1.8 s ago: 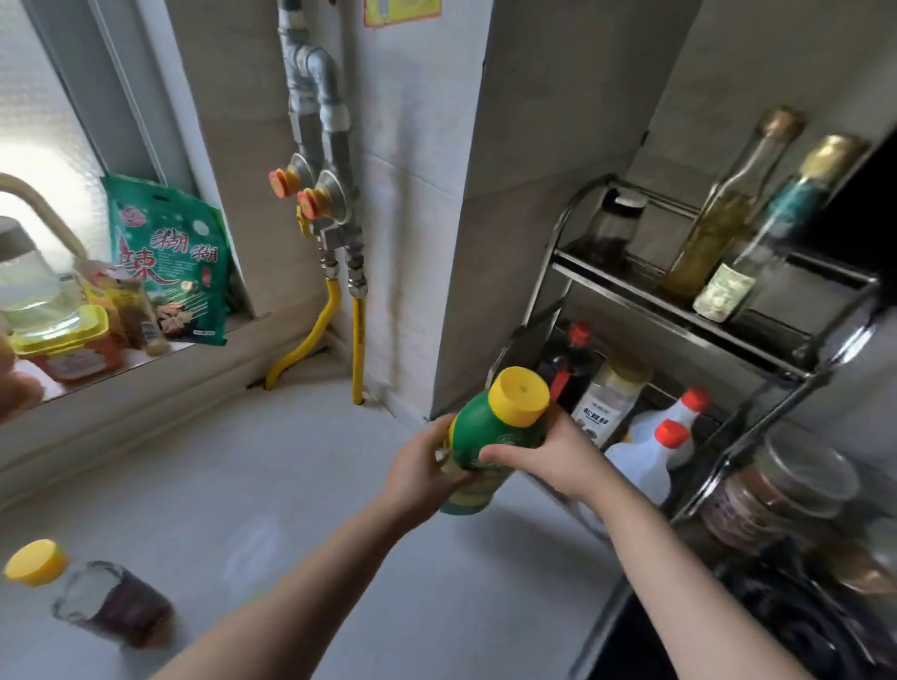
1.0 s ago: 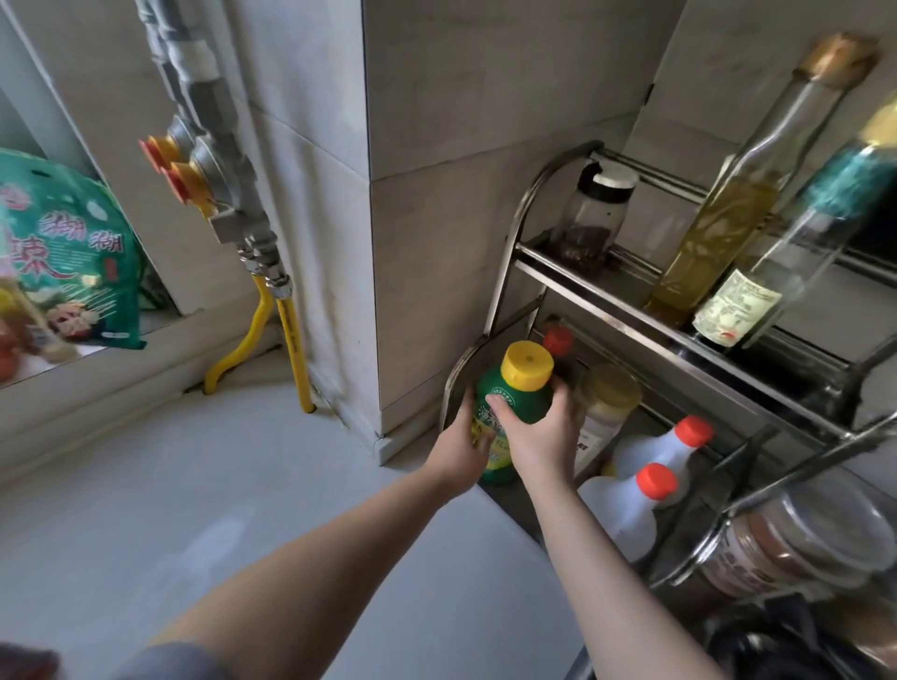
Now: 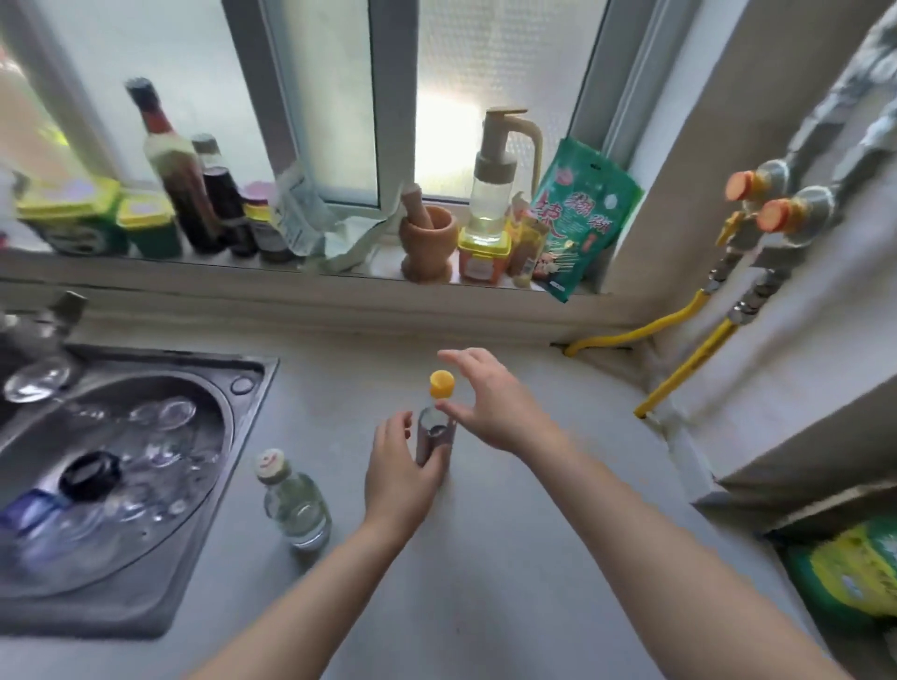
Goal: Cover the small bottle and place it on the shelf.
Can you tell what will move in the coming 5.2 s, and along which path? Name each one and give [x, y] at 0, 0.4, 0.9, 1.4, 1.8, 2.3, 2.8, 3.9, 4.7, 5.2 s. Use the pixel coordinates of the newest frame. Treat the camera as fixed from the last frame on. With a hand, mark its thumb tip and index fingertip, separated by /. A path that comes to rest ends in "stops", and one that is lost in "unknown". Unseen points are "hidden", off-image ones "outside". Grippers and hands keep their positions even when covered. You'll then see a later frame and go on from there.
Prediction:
small yellow-capped bottle of dark liquid: [436, 429] [440, 423] [453, 458] [456, 473] [460, 474] [457, 472] [454, 472] [454, 488] stops
left hand: [444, 445]/[414, 418] [444, 408]/[449, 384] [457, 446]/[463, 429] [460, 460]/[469, 443] [462, 469]/[476, 446] [465, 459]/[471, 443] [464, 464]/[469, 447] [466, 491]/[479, 463] [469, 492]/[477, 466] [467, 488]/[466, 479]
right hand: [436, 397]/[440, 348] [433, 385]/[431, 366] [425, 397]/[470, 409] [454, 437]/[482, 441] [460, 460]/[472, 435] [440, 417]/[480, 428] [439, 429]/[484, 435] [458, 454]/[436, 434] [459, 467]/[474, 446] [440, 460]/[478, 453]

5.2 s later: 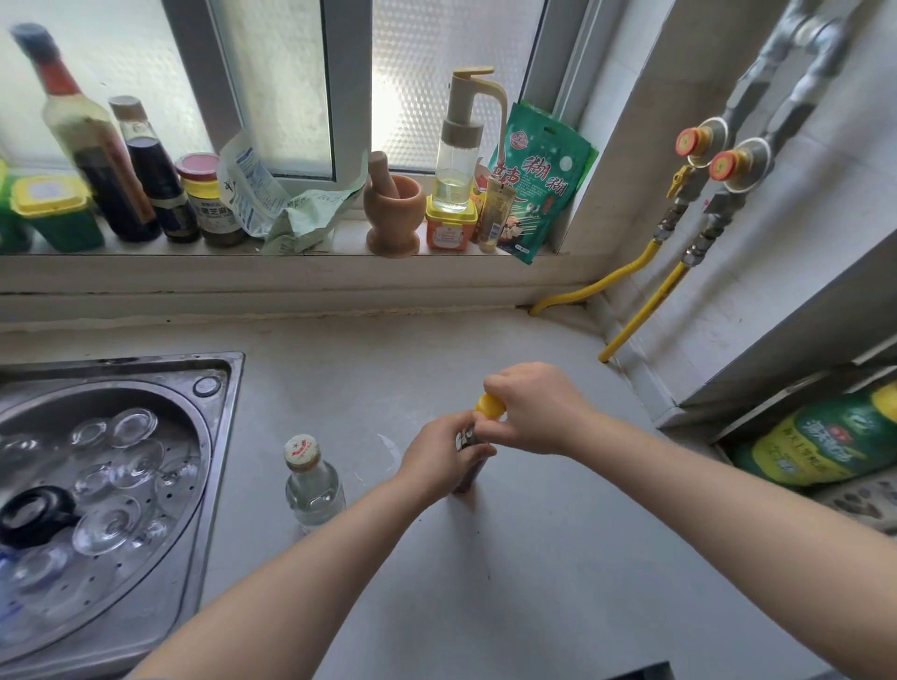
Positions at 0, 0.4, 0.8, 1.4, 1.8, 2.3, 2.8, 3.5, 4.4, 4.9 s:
small yellow-capped bottle of dark liquid: [472, 446] [472, 449] [476, 448] [479, 449] [477, 453] [478, 452] [483, 456] [479, 454] [475, 460] [607, 448]
left hand: [491, 444]/[488, 436] [499, 438]/[476, 404] [495, 472]/[479, 420] [486, 461]/[485, 433] [485, 467]/[482, 432] [485, 463]/[481, 431] [488, 468]/[487, 436] [486, 468]/[483, 436] [479, 481]/[477, 440] unknown
right hand: [472, 419]/[506, 407] [468, 392]/[498, 402] [469, 407]/[515, 413] [484, 390]/[498, 404] [489, 430]/[480, 406] [465, 423]/[504, 409] [482, 431]/[505, 408] [470, 417]/[518, 421] [464, 417]/[504, 431] [545, 475]/[568, 465]

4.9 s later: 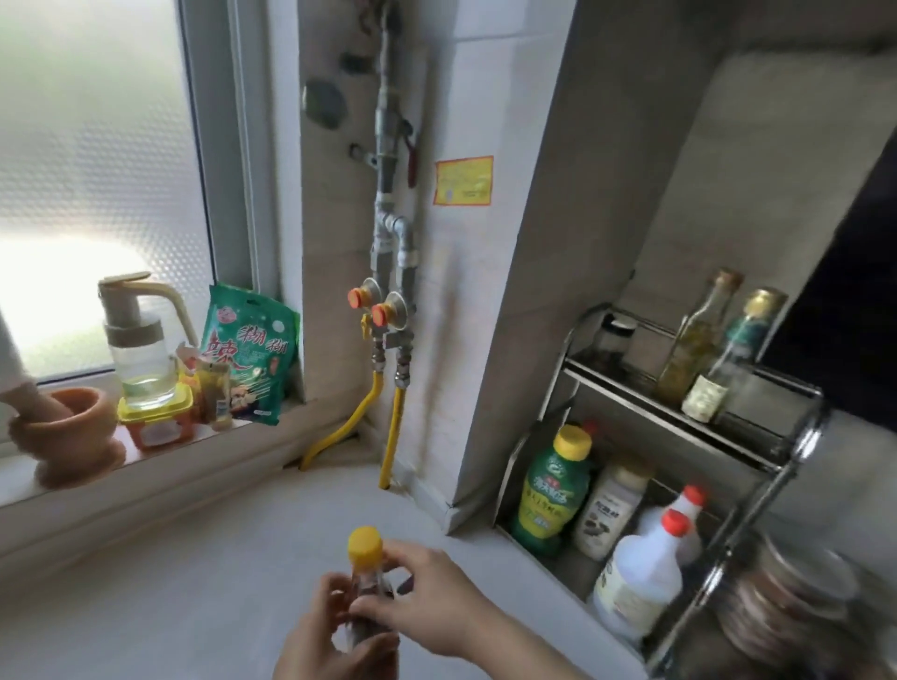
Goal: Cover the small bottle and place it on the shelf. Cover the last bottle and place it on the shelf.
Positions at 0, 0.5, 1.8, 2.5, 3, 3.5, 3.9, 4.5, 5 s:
small yellow-capped bottle of dark liquid: [370, 606] [644, 345] [646, 334] stops
right hand: [324, 671]/[350, 640] [664, 341]/[670, 327] [674, 291]/[688, 264] [366, 551]/[366, 532] outside outside outside outside outside

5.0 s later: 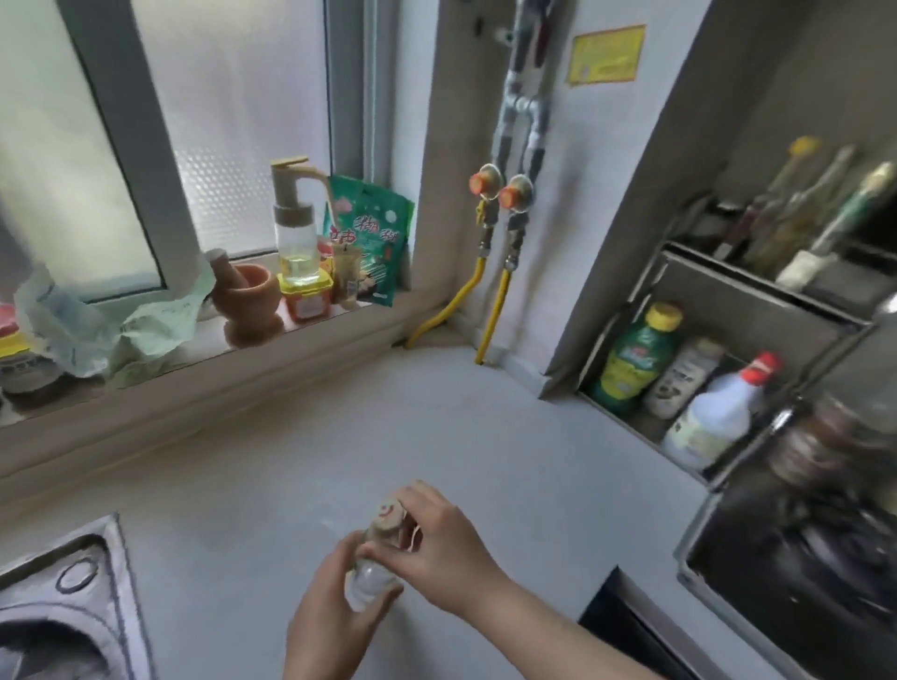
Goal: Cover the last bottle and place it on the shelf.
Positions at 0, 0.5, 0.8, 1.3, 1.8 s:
clear glass bottle with white cap: [376, 561] [687, 394] [833, 294] [726, 349] [682, 389]
left hand: [406, 595]/[381, 535] [748, 411]/[716, 372] [890, 324]/[850, 279] [763, 367]/[739, 330] [701, 400]/[674, 368]
right hand: [357, 546]/[374, 518] [734, 347]/[748, 324] [858, 284]/[891, 237] [747, 328]/[758, 318] [712, 342]/[723, 331]

